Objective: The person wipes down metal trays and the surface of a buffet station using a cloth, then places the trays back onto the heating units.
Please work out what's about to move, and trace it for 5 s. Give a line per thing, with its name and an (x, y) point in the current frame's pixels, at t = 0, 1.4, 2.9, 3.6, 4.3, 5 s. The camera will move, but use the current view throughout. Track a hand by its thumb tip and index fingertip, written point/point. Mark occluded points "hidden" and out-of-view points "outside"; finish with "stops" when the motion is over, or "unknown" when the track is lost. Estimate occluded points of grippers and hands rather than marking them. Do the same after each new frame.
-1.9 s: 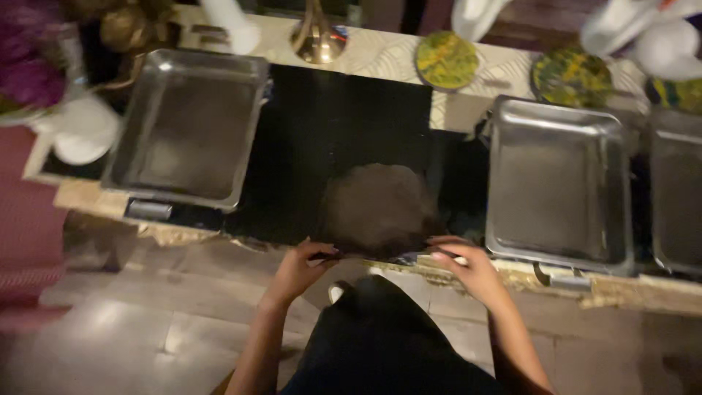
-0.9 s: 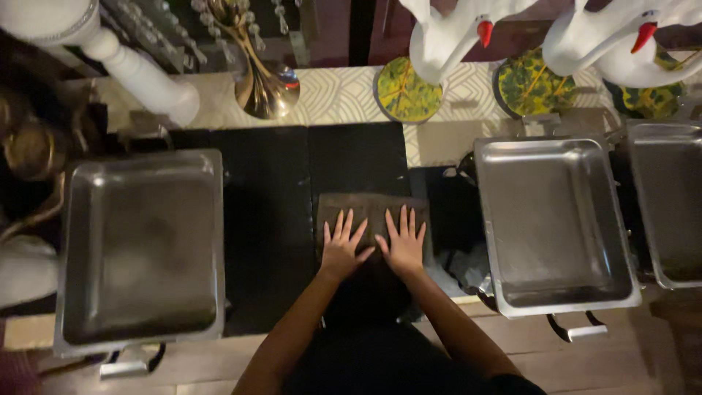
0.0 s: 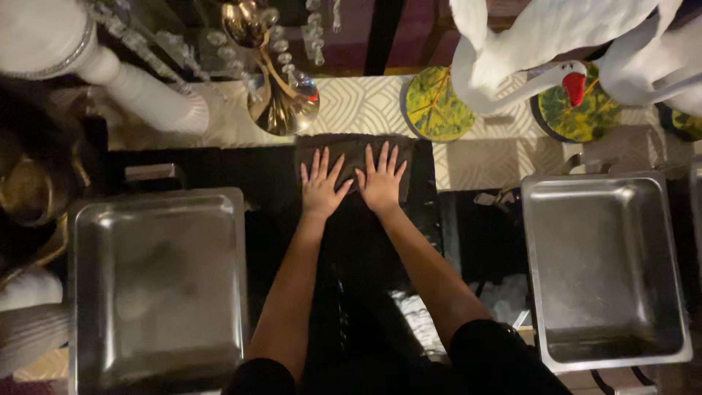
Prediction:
dark brown cloth: (354, 162) (392, 251) (323, 247) (283, 202) (295, 357) (314, 261)
left hand: (351, 183)/(342, 155) (390, 280)/(392, 255) (325, 269)/(324, 249) (279, 224)/(270, 208) (291, 392)/(286, 365) outside/(266, 385)
right hand: (358, 171)/(371, 146) (397, 265)/(418, 245) (327, 283)/(325, 253) (283, 217)/(282, 190) outside/(291, 365) (293, 279)/(293, 252)

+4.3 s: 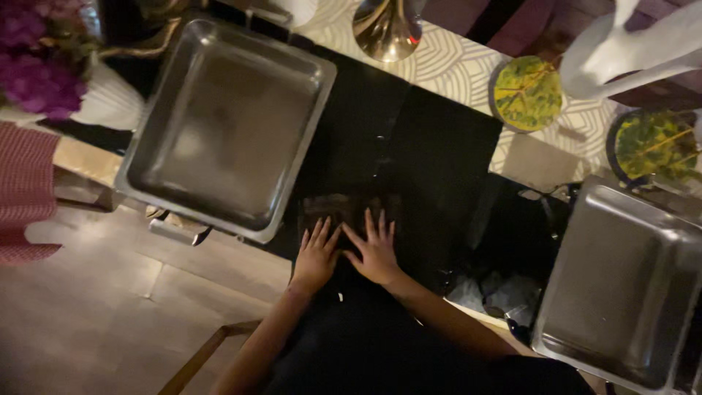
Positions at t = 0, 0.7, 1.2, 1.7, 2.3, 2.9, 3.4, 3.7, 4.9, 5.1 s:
dark brown cloth: (349, 219) (385, 132) (437, 185) (373, 228) (441, 216) (439, 100) (418, 198) (419, 289) (186, 325) (197, 323)
rectangular steel tray: (228, 128) (228, 128) (228, 128) (228, 128) (228, 128) (228, 128) (228, 128) (228, 128) (252, 160) (275, 157)
left hand: (339, 251)/(337, 227) (318, 252)/(317, 240) (318, 253)/(325, 231) (322, 257)/(326, 228) (392, 257)/(390, 221) (408, 292)/(403, 249) (418, 296)/(420, 262) (415, 316)/(425, 266) (129, 346)/(143, 313) (140, 338)/(175, 302)
right hand: (344, 252)/(346, 223) (360, 146)/(365, 120) (437, 206)/(447, 183) (385, 249)/(385, 223) (417, 239)/(423, 211) (412, 103)/(439, 81) (416, 204)/(412, 204) (448, 249)/(422, 225) (331, 183)/(320, 134) (350, 182)/(344, 128)

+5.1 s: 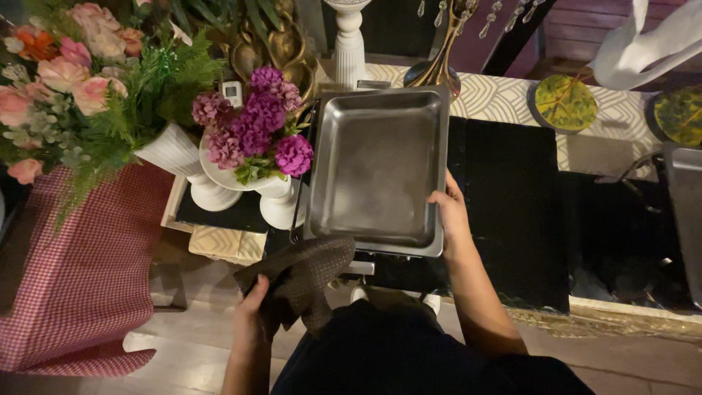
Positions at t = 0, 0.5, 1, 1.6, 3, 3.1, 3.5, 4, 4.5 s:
dark brown cloth: (296, 281) (301, 240) (327, 237) (434, 257) (323, 279) (315, 283) (315, 293) (329, 290) (329, 292)
rectangular steel tray: (378, 170) (413, 169) (431, 167) (564, 204) (468, 182) (435, 195) (386, 211) stops
metal chafing stand with burner holder: (362, 182) (362, 182) (412, 180) (552, 212) (558, 200) stops
left hand: (260, 276)/(282, 263) (267, 208)/(280, 210) (328, 221)/(328, 208) (439, 236)/(440, 217) (318, 243)/(338, 245) (303, 242)/(330, 242) (320, 272)/(325, 269) (335, 266)/(336, 275) (337, 266)/(335, 271)
right hand: (429, 199)/(429, 161) (464, 202)/(466, 164) (485, 198)/(483, 157) (623, 250)/(620, 208) (548, 257)/(549, 217) (501, 255)/(512, 208) (437, 234)/(431, 202) (435, 235)/(430, 208) (432, 240)/(437, 214)

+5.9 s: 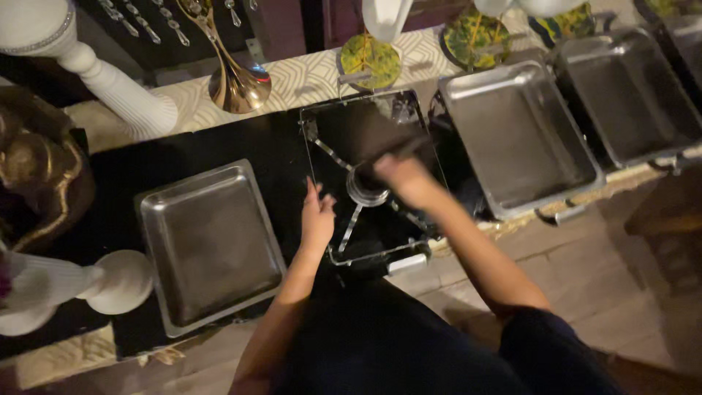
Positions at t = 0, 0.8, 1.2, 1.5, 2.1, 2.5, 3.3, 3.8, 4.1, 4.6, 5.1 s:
dark brown cloth: (389, 140) (346, 173) (344, 155) (355, 204) (344, 222) (428, 186) (354, 202) (326, 206) (380, 162) (374, 173) (401, 261)
metal chafing stand with burner holder: (371, 181) (365, 169) (353, 170) (360, 166) (360, 167) (345, 174) (360, 151) (343, 157) (341, 155) (338, 156) (345, 155)
left hand: (328, 198)/(307, 174) (319, 190)/(307, 171) (314, 191)/(298, 172) (318, 186)/(303, 166) (316, 186)/(301, 168) (282, 196)/(284, 179) (336, 208)/(342, 214) (325, 217)/(332, 222) (325, 214)/(330, 223) (320, 216)/(325, 225) (326, 216)/(333, 221)
right hand: (377, 170)/(383, 170) (347, 193)/(345, 175) (360, 174)/(375, 150) (351, 220)/(346, 205) (336, 223)/(341, 214) (473, 191)/(468, 176) (372, 196)/(353, 192) (330, 204)/(333, 200) (371, 190)/(377, 180) (358, 180)/(375, 179) (407, 257)/(410, 245)

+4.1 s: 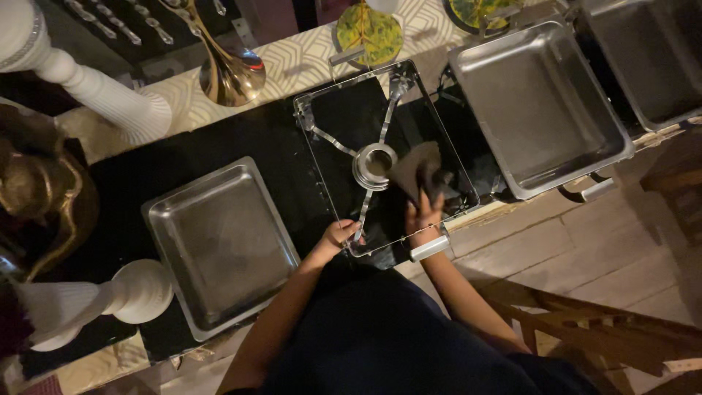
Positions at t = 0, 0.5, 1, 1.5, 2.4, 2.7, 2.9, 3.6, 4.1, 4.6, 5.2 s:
dark brown cloth: (420, 173) (411, 180) (439, 277) (380, 123) (382, 131) (373, 124) (352, 111) (391, 135) (352, 102) (432, 86) (459, 127)
metal chafing stand with burner holder: (378, 162) (375, 163) (382, 163) (409, 181) (418, 186) (424, 186) (425, 183) (411, 181) (419, 177) (408, 178) (411, 178)
left hand: (360, 222)/(364, 231) (354, 223)/(358, 232) (361, 224)/(367, 228) (377, 218)/(348, 191) (374, 228)/(356, 191) (379, 229)/(359, 193) (378, 232)/(358, 193) (367, 229)/(347, 193) (374, 221)/(353, 189) stops
right hand: (410, 202)/(416, 191) (394, 188)/(412, 186) (446, 275)/(448, 260) (374, 139)/(380, 129) (385, 135)/(405, 136) (374, 120)/(368, 112) (351, 123)/(349, 119) (382, 116)/(407, 126) (332, 100)/(349, 104) (439, 95)/(442, 71) (460, 136)/(469, 115)

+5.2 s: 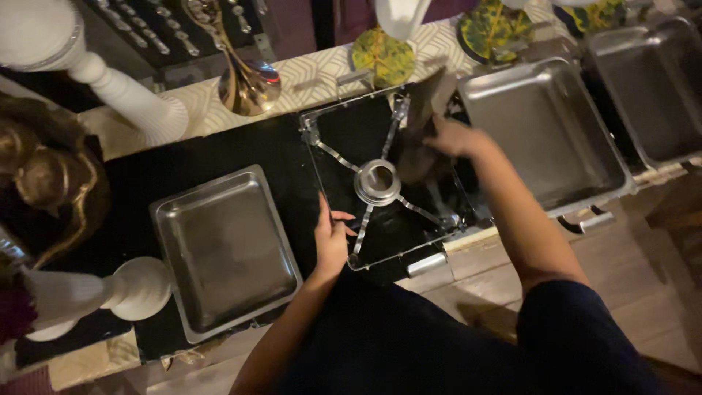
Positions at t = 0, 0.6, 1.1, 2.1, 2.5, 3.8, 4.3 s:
dark brown cloth: (426, 129) (456, 179) (451, 176) (460, 192) (300, 335) (212, 282) (219, 260)
rectangular steel tray: (227, 252) (227, 252) (227, 252) (227, 252) (227, 252) (222, 270) (239, 270)
metal chafing stand with burner holder: (380, 180) (375, 173) (369, 170) (394, 187) stops
left hand: (340, 222)/(320, 190) (338, 220)/(315, 188) (335, 215)/(310, 187) (320, 213)/(314, 194) (293, 315)/(309, 293) (202, 333)/(169, 315) (212, 329)/(191, 309)
right hand: (427, 139)/(434, 118) (474, 170)/(477, 185) (461, 179)/(472, 192) (461, 238)/(465, 224) (322, 333)/(325, 286) (214, 286)/(201, 262) (191, 259)/(206, 234)

